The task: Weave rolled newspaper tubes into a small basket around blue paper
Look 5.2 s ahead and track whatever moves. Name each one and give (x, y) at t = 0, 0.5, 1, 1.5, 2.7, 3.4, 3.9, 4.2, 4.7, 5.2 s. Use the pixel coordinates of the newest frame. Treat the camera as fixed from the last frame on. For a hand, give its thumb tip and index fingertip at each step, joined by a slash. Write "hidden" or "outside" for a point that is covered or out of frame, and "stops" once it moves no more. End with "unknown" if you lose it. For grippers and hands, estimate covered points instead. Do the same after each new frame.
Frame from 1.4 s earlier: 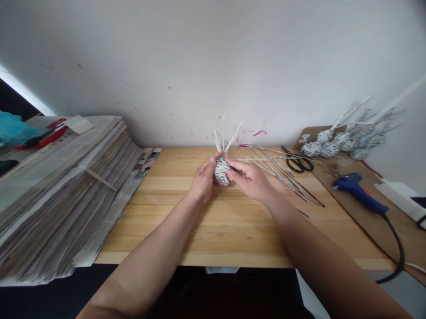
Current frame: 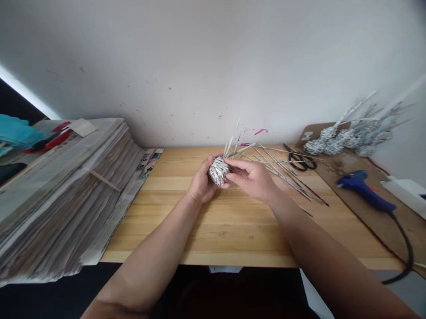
woven newspaper basket with blue paper core: (219, 171) (217, 171) (219, 171) (231, 164) (235, 168) stops
left hand: (214, 155)/(223, 156) (213, 157)/(221, 154) (216, 161)/(221, 154) (221, 160)/(223, 148) (234, 167)/(235, 156) (233, 174)/(238, 158) (231, 170)/(235, 158) (230, 167)/(233, 156) (235, 173)/(236, 158) (231, 178)/(235, 160)
right hand: (226, 176)/(223, 160) (227, 179)/(219, 160) (225, 175)/(221, 163) (235, 160)/(231, 153) (234, 167)/(235, 158) (235, 170)/(235, 159) stops

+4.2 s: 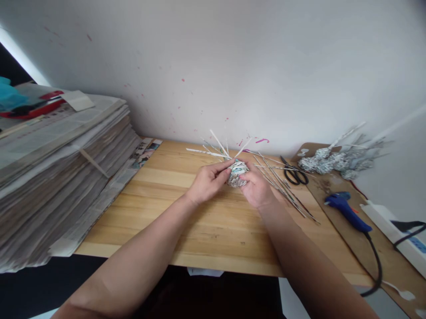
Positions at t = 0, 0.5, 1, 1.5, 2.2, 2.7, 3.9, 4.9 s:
left hand: (232, 170)/(235, 160) (236, 177)/(238, 162) (231, 181)/(237, 164) (231, 179)/(235, 161) (237, 180)/(240, 157) (235, 177)/(237, 160) (231, 172)/(235, 169) (233, 174)/(236, 175)
right hand: (240, 175)/(238, 160) (239, 174)/(237, 162) (238, 176)/(236, 162) (238, 172)/(236, 161) (243, 163)/(238, 159) (248, 159)/(240, 159) (243, 162)/(237, 161) (242, 166)/(239, 163)

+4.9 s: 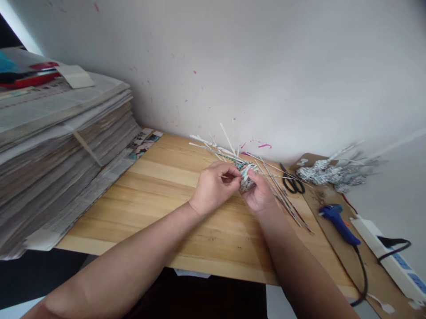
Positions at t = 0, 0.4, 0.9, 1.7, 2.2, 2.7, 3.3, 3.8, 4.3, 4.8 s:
woven newspaper basket with blue paper core: (247, 176) (248, 176) (254, 179) (251, 179) (247, 180) (249, 176) (252, 177) (250, 175) (240, 175) (231, 169)
left hand: (238, 177)/(241, 178) (239, 177)/(241, 177) (252, 188)/(253, 179) (246, 184)/(251, 177) (243, 180)/(242, 171) (250, 186)/(244, 169) (246, 182)/(242, 172) (246, 178)/(240, 166) (235, 167)/(237, 154) (238, 172)/(222, 149)
right hand: (248, 169)/(243, 166) (250, 169)/(243, 167) (263, 170)/(243, 168) (260, 166)/(248, 169) (253, 167)/(245, 168) (260, 166)/(250, 165) (262, 165)/(253, 164) (257, 164)/(249, 164) (230, 179)/(243, 157) (235, 188)/(250, 156)

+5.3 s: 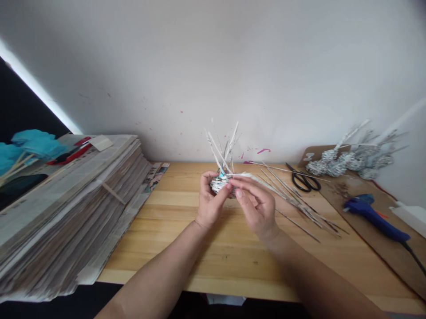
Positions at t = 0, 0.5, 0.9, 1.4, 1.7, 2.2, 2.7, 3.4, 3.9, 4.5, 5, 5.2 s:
woven newspaper basket with blue paper core: (222, 183) (230, 189) (234, 190) (233, 190) (231, 188) (229, 188) (228, 188) (222, 188) (220, 190) (218, 188) (222, 187) (223, 186)
left hand: (230, 184)/(217, 177) (241, 193)/(228, 182) (246, 200)/(235, 186) (245, 198)/(232, 184) (243, 195)/(229, 183) (239, 192)/(225, 182) (229, 183)/(219, 181) (223, 179)/(213, 178) (218, 178)/(218, 175) (211, 171)/(223, 177) (214, 169)/(219, 176) (217, 172)/(212, 177)
right hand: (237, 192)/(231, 183) (243, 175)/(242, 177) (243, 175)/(242, 179) (241, 177)/(241, 184) (240, 178)/(243, 186) (237, 181)/(240, 185) (236, 181)/(238, 186) (233, 187)/(231, 188) (239, 178)/(238, 183) (230, 186)/(229, 181) (219, 199)/(229, 174) (222, 197)/(229, 172)

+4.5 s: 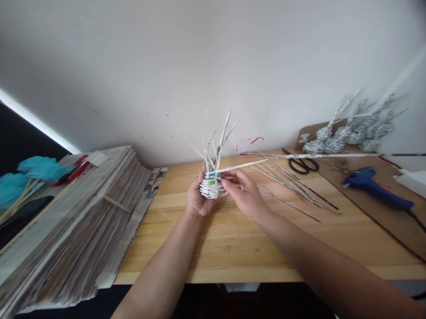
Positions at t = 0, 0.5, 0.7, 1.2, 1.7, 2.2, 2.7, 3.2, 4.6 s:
woven newspaper basket with blue paper core: (212, 184) (216, 182) (218, 181) (218, 183) (221, 183) (221, 183) (223, 186) (216, 181) (218, 181)
left hand: (204, 169)/(216, 173) (206, 166)/(213, 172) (209, 169)/(207, 174) (210, 169)/(210, 176) (217, 171)/(215, 176) (218, 173)/(219, 171) (222, 174)/(223, 177) (215, 169)/(216, 174) (219, 172)/(218, 172)
right hand: (222, 180)/(221, 175) (215, 194)/(221, 169) (218, 192)/(221, 167) (223, 193)/(219, 172) (224, 192)/(218, 174) (224, 192)/(219, 174) (223, 193)/(218, 176) (222, 186)/(224, 170) (280, 161)/(272, 160)

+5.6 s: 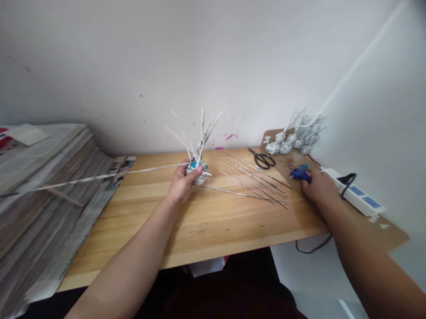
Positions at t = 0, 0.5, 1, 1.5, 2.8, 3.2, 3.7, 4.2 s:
blue hot glue gun: (303, 175) (315, 174) (252, 198) (245, 197) (246, 198) (246, 198) (262, 194) (310, 180)
rolled newspaper tube: (208, 137) (215, 136) (225, 139) (228, 140) (229, 142) (228, 142) (222, 137) (214, 138)
left hand: (204, 168)/(198, 164) (206, 170)/(201, 160) (211, 174)/(206, 163) (212, 175)/(207, 163) (212, 176)/(208, 163) (212, 176)/(208, 163) (208, 173)/(204, 161) (206, 171)/(201, 162)
right hand: (303, 178)/(306, 170) (307, 183)/(304, 180) (247, 209)/(242, 209) (241, 207)/(243, 217) (241, 207)/(246, 220) (241, 207)/(246, 220) (259, 201)/(260, 193) (310, 185)/(316, 174)

